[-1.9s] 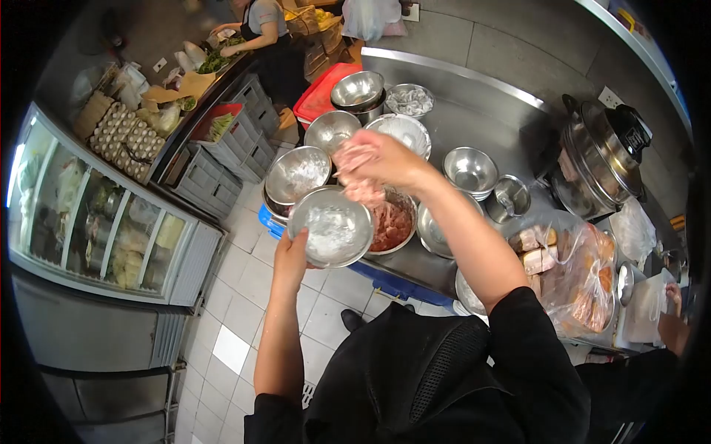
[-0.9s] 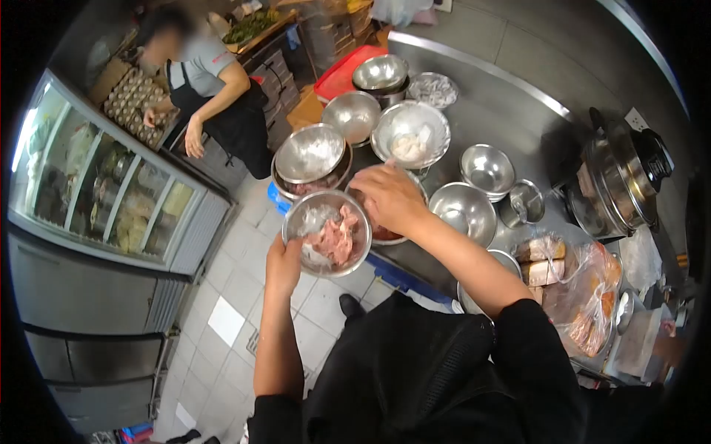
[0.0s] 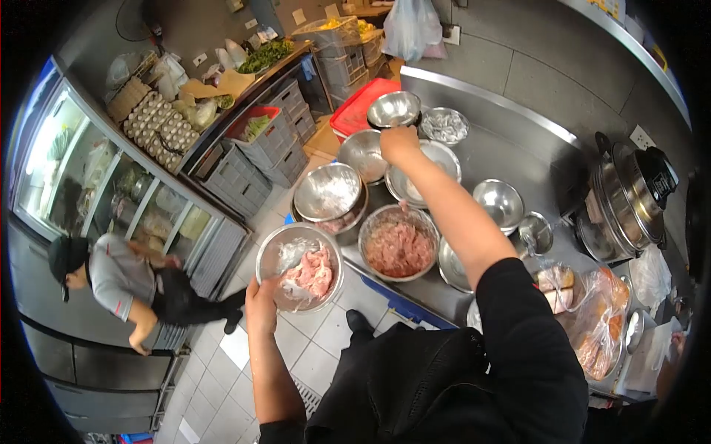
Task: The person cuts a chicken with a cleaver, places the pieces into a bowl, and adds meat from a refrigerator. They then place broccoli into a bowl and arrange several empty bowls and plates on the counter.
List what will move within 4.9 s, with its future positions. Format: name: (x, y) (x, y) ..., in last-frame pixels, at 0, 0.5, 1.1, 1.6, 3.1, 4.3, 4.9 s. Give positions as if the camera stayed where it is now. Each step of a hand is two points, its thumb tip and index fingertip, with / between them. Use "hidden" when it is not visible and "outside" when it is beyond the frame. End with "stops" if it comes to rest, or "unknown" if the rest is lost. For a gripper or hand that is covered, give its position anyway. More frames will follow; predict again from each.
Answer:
small steel bowl with starch residue: (299, 268) (245, 209) (258, 192) (268, 178) (563, 193) hidden hidden
handful of pink raw meat slices: (311, 272) (253, 211) (267, 194) (278, 180) (566, 198) hidden hidden
steel mixing bowl with reddish smears: (364, 155) (348, 118) (280, 145) (332, 131) (368, 151) hidden hidden
left hand: (275, 279)/(277, 270) (221, 208)/(227, 203) (262, 163)/(267, 161) (247, 181)/(250, 178) (279, 349)/(287, 355) (210, 420)/(206, 420) (180, 432)/(185, 433)
right hand: (387, 143)/(386, 138) (371, 103)/(377, 101) (310, 110)/(323, 125) (356, 105)/(362, 106) (572, 198)/(577, 204) (256, 294)/(254, 292) (175, 351)/(177, 350)

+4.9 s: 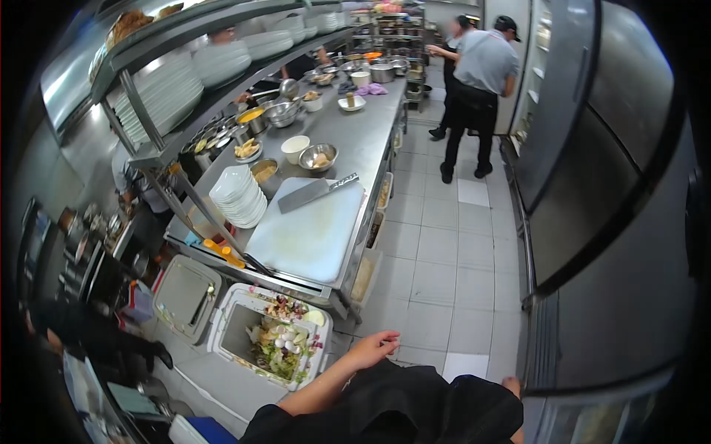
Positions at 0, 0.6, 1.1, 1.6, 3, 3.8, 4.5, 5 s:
white square dish of green peppers and meat: hidden (292, 102) (292, 102) (292, 102) (292, 102) (301, 89) (310, 78) (374, 76)
left hand: (396, 343)/(396, 336) (388, 185)/(387, 186) (311, 217)/(294, 221) (271, 228)/(261, 229) (326, 73)/(322, 77) (283, 112)/(281, 115) (301, 78)/(301, 81) (373, 75)/(373, 79)
right hand: (508, 372)/(507, 372) (482, 252)/(483, 255) (453, 188)/(452, 191) (454, 184)/(455, 185) (434, 118)/(435, 120) (436, 108)/(437, 110) (412, 63)/(411, 64) (397, 65)/(396, 66)

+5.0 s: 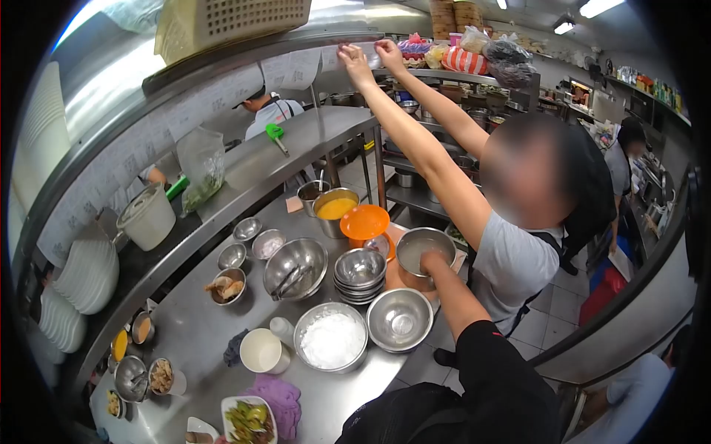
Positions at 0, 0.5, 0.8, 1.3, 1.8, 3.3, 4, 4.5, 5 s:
white square dish of green peppers and meat: (249, 422) (258, 414) (288, 374) (379, 278) (395, 263) hidden hidden hidden hidden
left hand: (227, 439)/(230, 441) (237, 434)/(236, 432) (258, 393)/(260, 384) (346, 287)/(351, 280) (365, 270)/(367, 265) (247, 172)/(245, 176) (203, 177)/(209, 193) stops
right hand: (426, 269)/(426, 263) (421, 267)/(422, 262) (416, 273)/(420, 270) (414, 275)/(413, 270) unknown

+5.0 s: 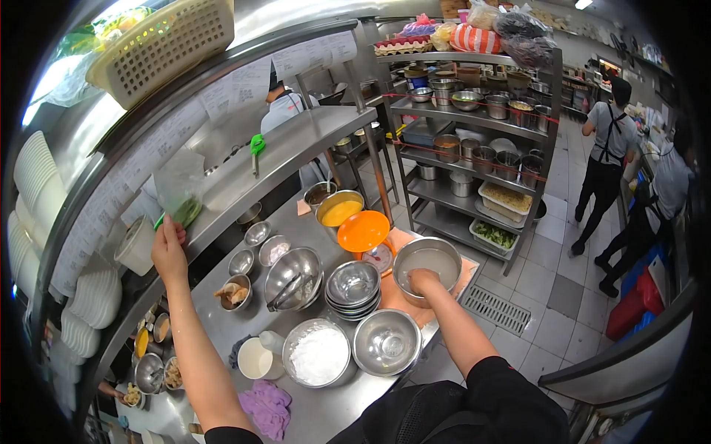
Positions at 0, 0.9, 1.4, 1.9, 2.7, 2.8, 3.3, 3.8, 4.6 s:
left hand: (166, 217)/(179, 227) (344, 83)/(325, 73) (360, 66)/(341, 61) (381, 65)/(347, 55) unknown
right hand: (413, 280)/(410, 276) (421, 279)/(419, 275) (420, 280)/(418, 276) (420, 280)/(419, 278) (420, 282)/(420, 278) (420, 282)/(420, 278) (422, 282)/(421, 277) (429, 269)/(426, 255) (248, 407)/(246, 396)

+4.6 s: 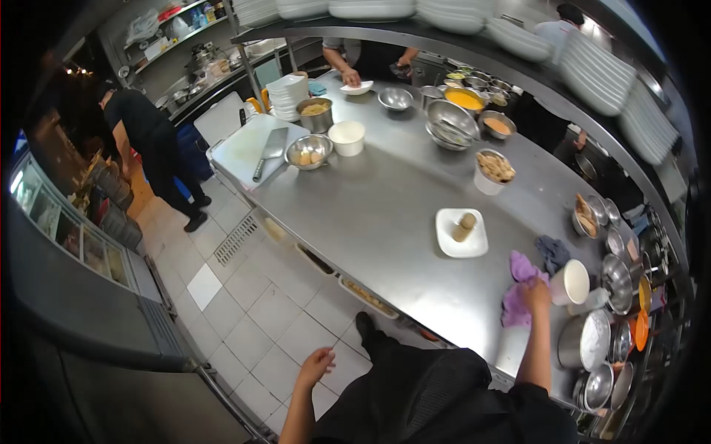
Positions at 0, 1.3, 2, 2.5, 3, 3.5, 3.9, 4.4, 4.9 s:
small empty steel bowl: (394, 100) (414, 252) (633, 328) hidden hidden hidden hidden hidden hidden
left hand: (333, 355)/(332, 349) (253, 278)/(252, 275) (337, 294)/(335, 293) (273, 304)/(274, 307) (172, 248)/(184, 258) (183, 305)/(189, 310) (164, 258)/(166, 257) (137, 170)/(138, 171) (139, 121)/(139, 123)
right hand: (525, 286)/(533, 279) (404, 301)/(412, 296) (624, 343)/(626, 346) (365, 252)/(364, 249) (236, 216)/(238, 218) (197, 179)/(199, 181) (194, 171)/(196, 173) (184, 149)/(185, 150) (156, 113)/(157, 114)

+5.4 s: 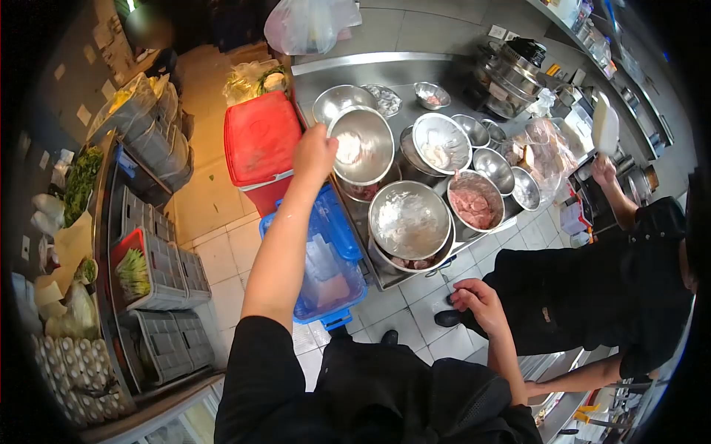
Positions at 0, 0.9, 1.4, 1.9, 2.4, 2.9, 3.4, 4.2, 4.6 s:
steel mixing bowl with reddish smears: (360, 145) (322, 441) outside outside outside outside outside outside outside
left hand: (333, 139)/(323, 137) outside unknown
right hand: (462, 291)/(457, 287) (331, 434)/(337, 428) outside outside outside outside outside outside outside

